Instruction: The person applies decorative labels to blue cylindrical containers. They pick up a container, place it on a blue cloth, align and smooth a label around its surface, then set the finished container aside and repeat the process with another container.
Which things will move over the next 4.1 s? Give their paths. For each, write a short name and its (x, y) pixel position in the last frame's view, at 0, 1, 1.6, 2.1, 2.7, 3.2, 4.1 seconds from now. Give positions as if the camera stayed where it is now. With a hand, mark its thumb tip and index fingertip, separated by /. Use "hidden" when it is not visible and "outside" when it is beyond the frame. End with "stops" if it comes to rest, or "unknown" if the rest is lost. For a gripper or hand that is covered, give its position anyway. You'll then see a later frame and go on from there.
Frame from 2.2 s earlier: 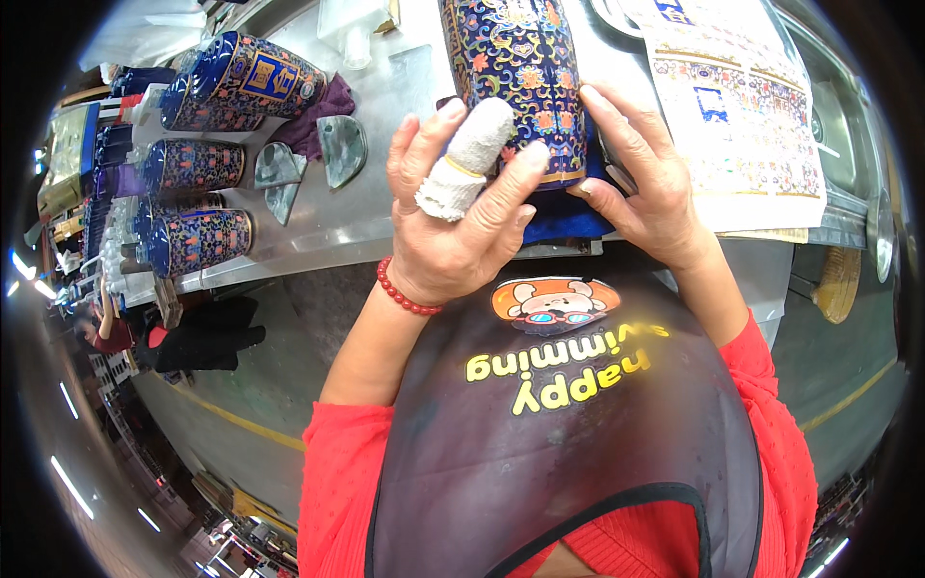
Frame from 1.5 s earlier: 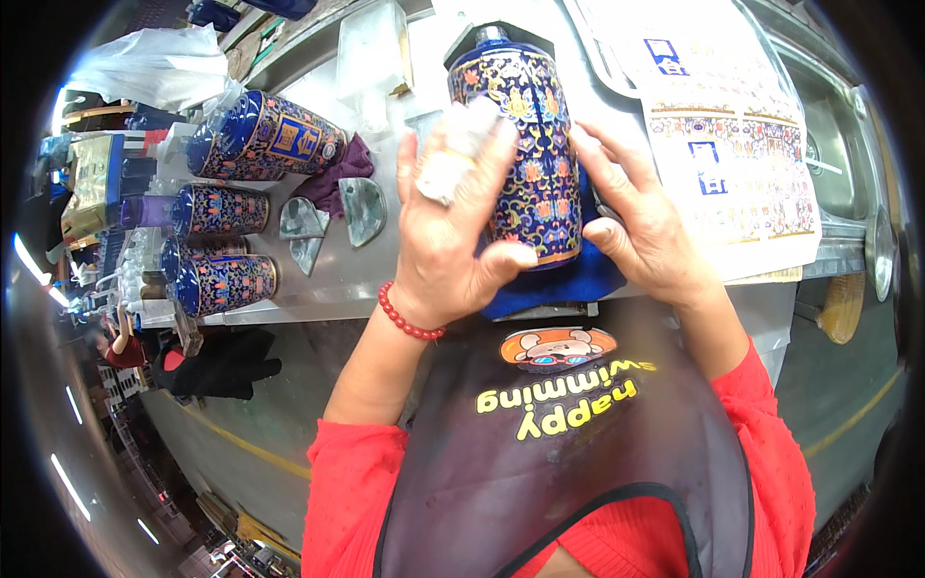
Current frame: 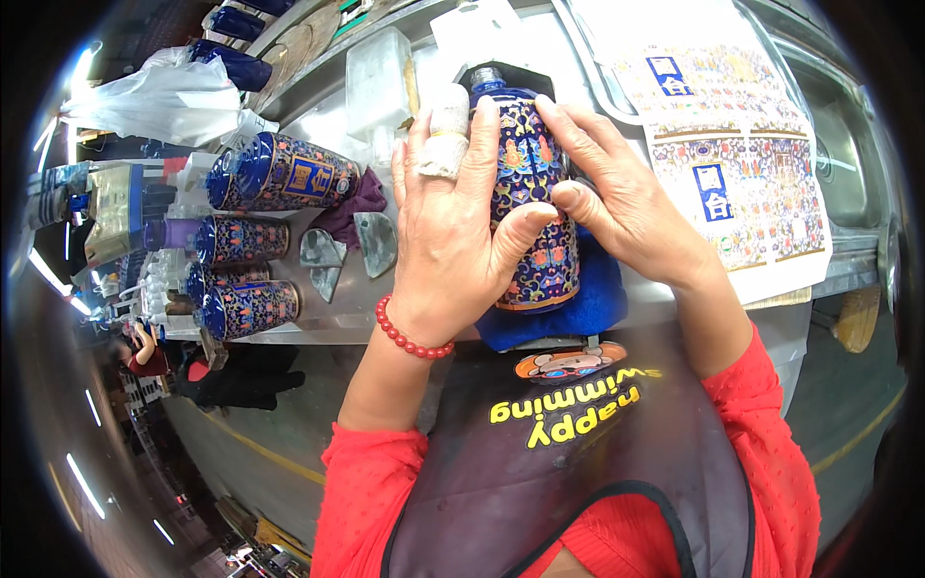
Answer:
left hand: (563, 220)/(482, 101) (562, 213)/(487, 107) (556, 207)/(484, 103) (551, 188)/(493, 97) (553, 193)/(502, 98) (526, 202)/(480, 116) (557, 259)/(516, 158)

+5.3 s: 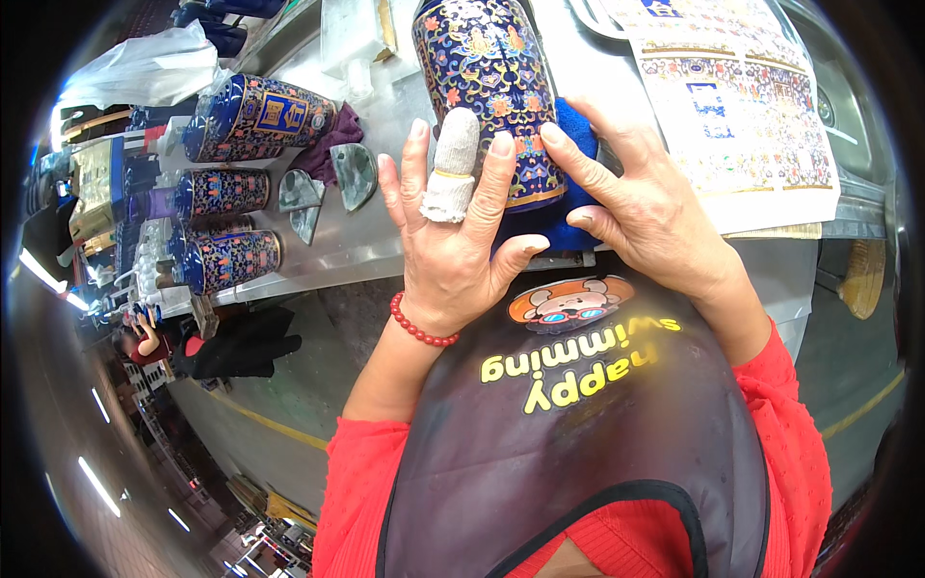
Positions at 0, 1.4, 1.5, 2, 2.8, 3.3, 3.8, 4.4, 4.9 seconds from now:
left hand: (550, 244)/(509, 145) (534, 254)/(520, 187) (532, 255)/(520, 193) (534, 261)/(528, 205) (545, 264)/(538, 201) (531, 261)/(531, 212) (536, 240)/(516, 168) (563, 214)/(497, 82) (557, 188)/(479, 56)
right hand: (576, 213)/(542, 138) (596, 248)/(549, 199) (595, 248)/(548, 201) (593, 247)/(557, 198) (596, 241)/(566, 178) (602, 236)/(575, 167) (604, 215)/(586, 145) (565, 173)/(553, 81) (545, 156)/(526, 59)

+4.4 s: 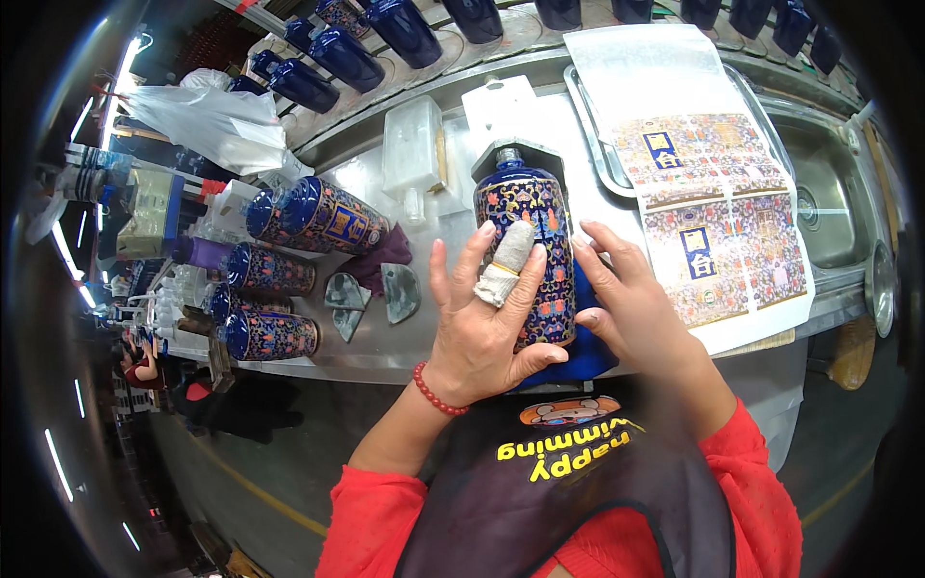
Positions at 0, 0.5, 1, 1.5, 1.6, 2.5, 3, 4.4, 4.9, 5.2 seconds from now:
black scraper with brown edge: hidden hidden hidden hidden hidden hidden (589, 207) (580, 195) (604, 201) (601, 192)
left hand: (570, 355)/(532, 247) (568, 335)/(521, 224) (565, 319)/(517, 210) (566, 304)/(512, 195) (567, 300)/(510, 191) (563, 277)/(511, 179) (512, 206)/(515, 177) (502, 196)/(506, 182) (529, 242)/(511, 182) (546, 258)/(519, 190)
right hand: (574, 318)/(573, 245) (561, 306)/(555, 227) (557, 295)/(551, 217) (553, 281)/(549, 204) (553, 275)/(550, 198) (581, 233)/(559, 171) (589, 184)/(592, 167) (573, 180)/(579, 160) (603, 207)/(595, 166) (578, 246)/(550, 193)

